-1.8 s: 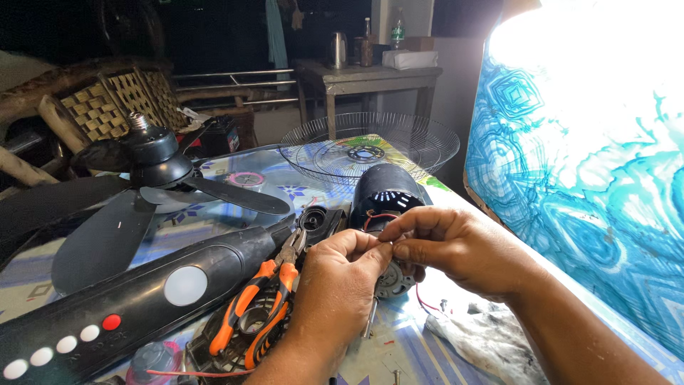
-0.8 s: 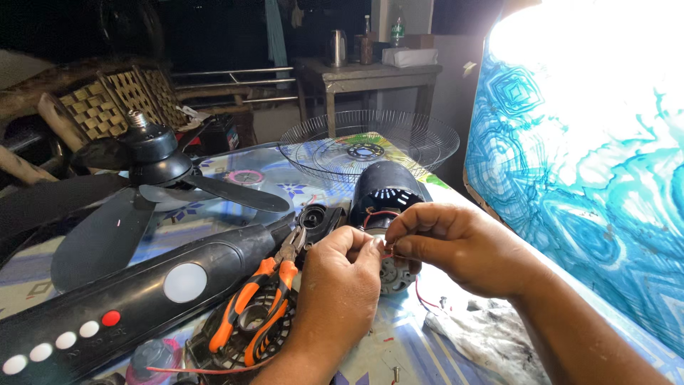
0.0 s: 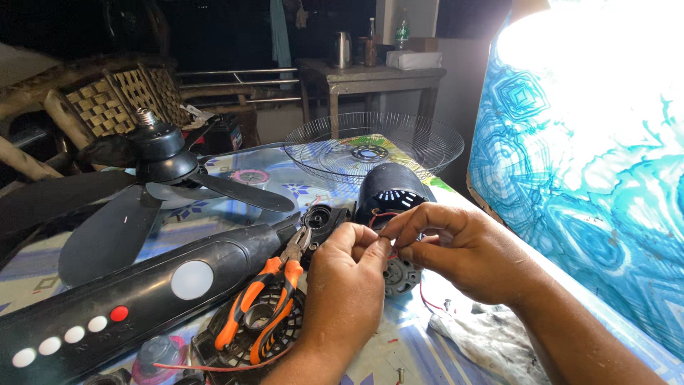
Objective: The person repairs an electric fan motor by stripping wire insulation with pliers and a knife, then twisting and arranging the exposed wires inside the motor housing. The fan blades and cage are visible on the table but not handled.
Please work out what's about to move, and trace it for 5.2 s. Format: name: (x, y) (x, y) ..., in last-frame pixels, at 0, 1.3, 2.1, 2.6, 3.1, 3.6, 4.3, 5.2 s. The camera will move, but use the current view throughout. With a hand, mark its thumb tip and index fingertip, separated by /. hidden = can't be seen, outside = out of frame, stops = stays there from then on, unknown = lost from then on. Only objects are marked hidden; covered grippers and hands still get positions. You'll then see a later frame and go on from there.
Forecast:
red wire: (391, 251) (396, 252) (397, 250) (396, 252) (383, 251) (394, 250) (379, 245) (376, 244)
left hand: (384, 239)/(382, 248) (392, 253)/(390, 256) (398, 249)/(401, 250) (398, 255)/(401, 254) (403, 260)/(402, 253) (391, 257)/(389, 253) (390, 250)/(392, 246) (390, 249)/(389, 248)
right hand: (406, 251)/(404, 249) (408, 251)/(408, 247) (410, 254)/(391, 234) (407, 242)/(405, 256) (404, 251)/(399, 246) (403, 239)/(404, 254) (400, 246)/(392, 229) (401, 254)/(396, 237)

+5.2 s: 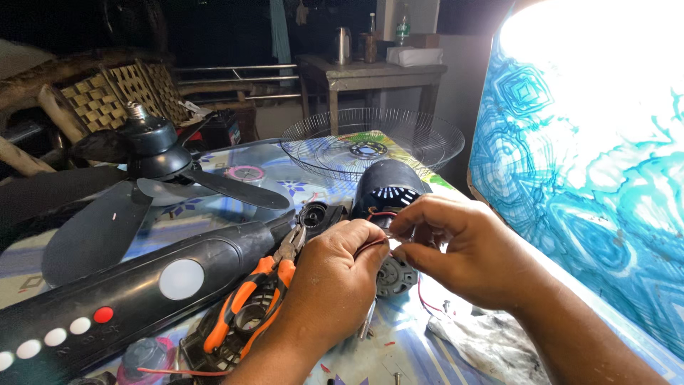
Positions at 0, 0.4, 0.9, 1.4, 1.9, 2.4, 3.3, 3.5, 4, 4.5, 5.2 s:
red wire: (373, 243) (380, 244) (371, 242) (379, 237) (368, 248) (373, 269) (373, 275) (374, 275) outside stops
fan motor with black housing: (391, 216) (391, 216) (391, 216) (391, 216) (391, 216) (391, 216) (394, 219) (393, 220) (398, 229) stops
left hand: (387, 247)/(386, 246) (388, 246)/(384, 242) (383, 246)/(381, 249) (373, 243)/(379, 243) (348, 249)/(359, 244) (353, 277)/(348, 248) (366, 285)/(348, 236) (356, 278)/(344, 237) (284, 255)/(281, 238) (246, 330)/(248, 324) (297, 350)/(290, 335)
right hand: (398, 252)/(394, 235) (396, 242)/(388, 240) (395, 253)/(386, 231) (390, 253)/(384, 230) (386, 258)/(375, 240) (448, 194)/(455, 182) (437, 199)/(427, 197) (437, 199)/(426, 200) (425, 231)/(432, 210) (422, 311)/(429, 285) (415, 328)/(422, 303)

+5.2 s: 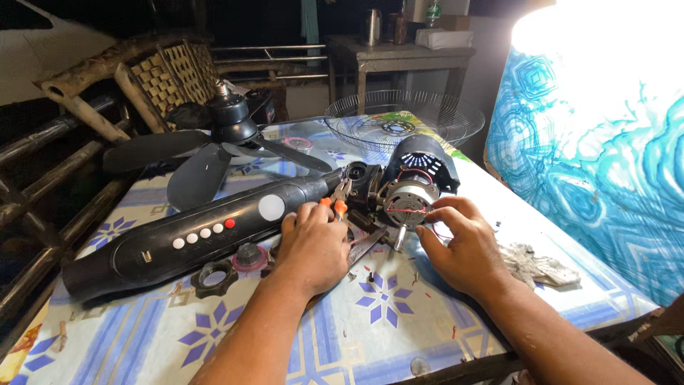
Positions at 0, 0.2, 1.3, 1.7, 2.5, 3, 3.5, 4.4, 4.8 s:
red wire: (358, 240) (355, 232) (357, 199) (387, 187) (355, 166) (379, 177) (368, 169) (398, 203) (398, 214)
left hand: (346, 245)/(340, 238) (351, 225)/(343, 218) (326, 180)/(330, 173) (363, 200)/(353, 194) (327, 190)/(325, 202) (338, 204)/(339, 215) (327, 201)/(334, 199) (366, 214)/(368, 210) (365, 216)/(367, 212)
right hand: (421, 232)/(427, 219) (420, 227)/(426, 213) (381, 228)/(381, 221) (419, 201)/(418, 196) (408, 221)/(449, 183) (421, 222)/(430, 191) (425, 209)/(436, 188) (449, 195)/(452, 192) (416, 227)/(409, 203)

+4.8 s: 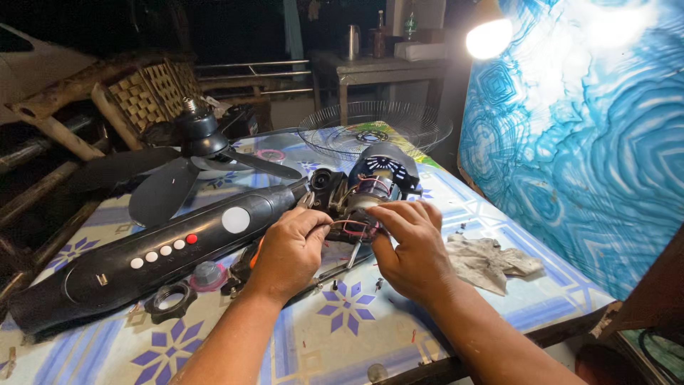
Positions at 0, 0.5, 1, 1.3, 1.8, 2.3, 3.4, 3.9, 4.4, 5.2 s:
red wire: (348, 222) (348, 214) (361, 201) (360, 203) (371, 192) (378, 190) (373, 194) (372, 197) (369, 200) (372, 194)
knife with orange handle: (326, 278) (357, 257) (348, 255) (345, 244) (359, 216) (372, 188) (369, 188) stops
left hand: (327, 226)/(330, 221) (338, 254)/(329, 248) (329, 265)/(327, 261) (319, 256)/(321, 246) (351, 201)/(344, 202) (368, 201)/(379, 186) (362, 211)/(359, 212) (361, 207)/(359, 209) (363, 210)/(355, 211) (366, 206)/(366, 208)
right hand: (378, 235)/(370, 211) (377, 220)/(375, 213) (389, 196)/(390, 194) (385, 199)/(386, 198) (387, 193)/(387, 192) (387, 190)/(385, 190) (381, 198)/(386, 198) (382, 201)/(384, 198) (381, 206)/(380, 202) (384, 193)/(387, 192)

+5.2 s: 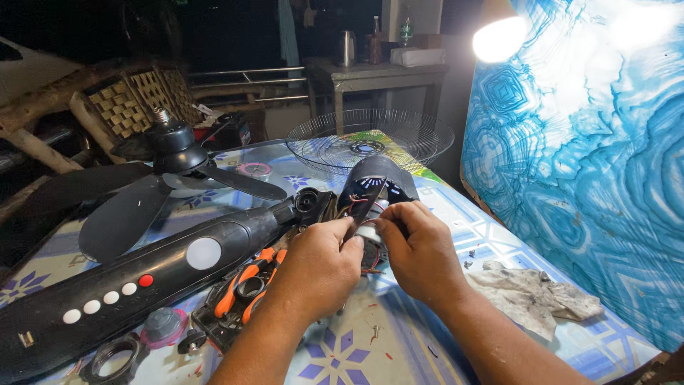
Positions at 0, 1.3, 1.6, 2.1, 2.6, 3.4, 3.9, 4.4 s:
red wire: (367, 222) (362, 236) (362, 231) (363, 233) (361, 232) (361, 234) hidden hidden
knife with orange handle: (356, 221) (355, 225) (358, 217) (358, 217) (359, 214) (360, 210) (360, 206) (357, 214)
left hand: (358, 241)/(359, 241) (346, 251)/(348, 204) (352, 252)/(351, 203) (352, 253)/(351, 206) (354, 248)/(353, 201) (355, 250)/(352, 201) (359, 256)/(348, 197) (352, 249)/(350, 203)
right hand: (381, 223)/(384, 221) (371, 241)/(374, 233) (371, 234)/(377, 227) (372, 238)/(376, 230) (369, 236)/(374, 229) stops

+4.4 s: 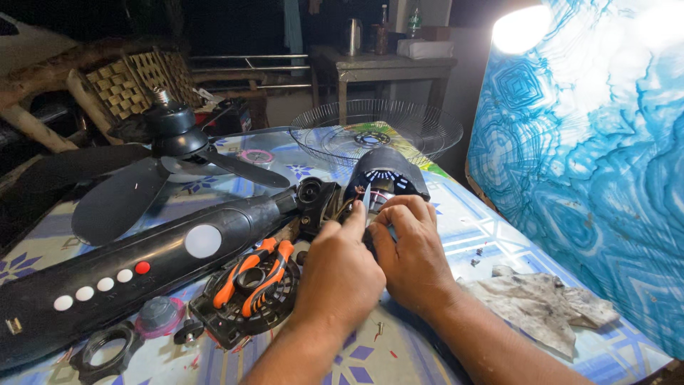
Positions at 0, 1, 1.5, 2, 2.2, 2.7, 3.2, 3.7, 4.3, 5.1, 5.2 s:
knife with orange handle: (366, 206) (356, 216) (356, 215) (358, 216) (358, 216) (359, 215) (362, 212) (354, 214) (356, 213) (360, 219) (360, 220)
left hand: (360, 243)/(358, 195) (352, 237)/(356, 220) (351, 237)/(359, 221) (353, 237)/(358, 227) (353, 237)/(357, 225) (353, 236)/(358, 222) (357, 245)/(355, 231) (351, 234)/(354, 219) (353, 233)/(353, 227) (354, 245)/(355, 236) (355, 246)/(355, 236)

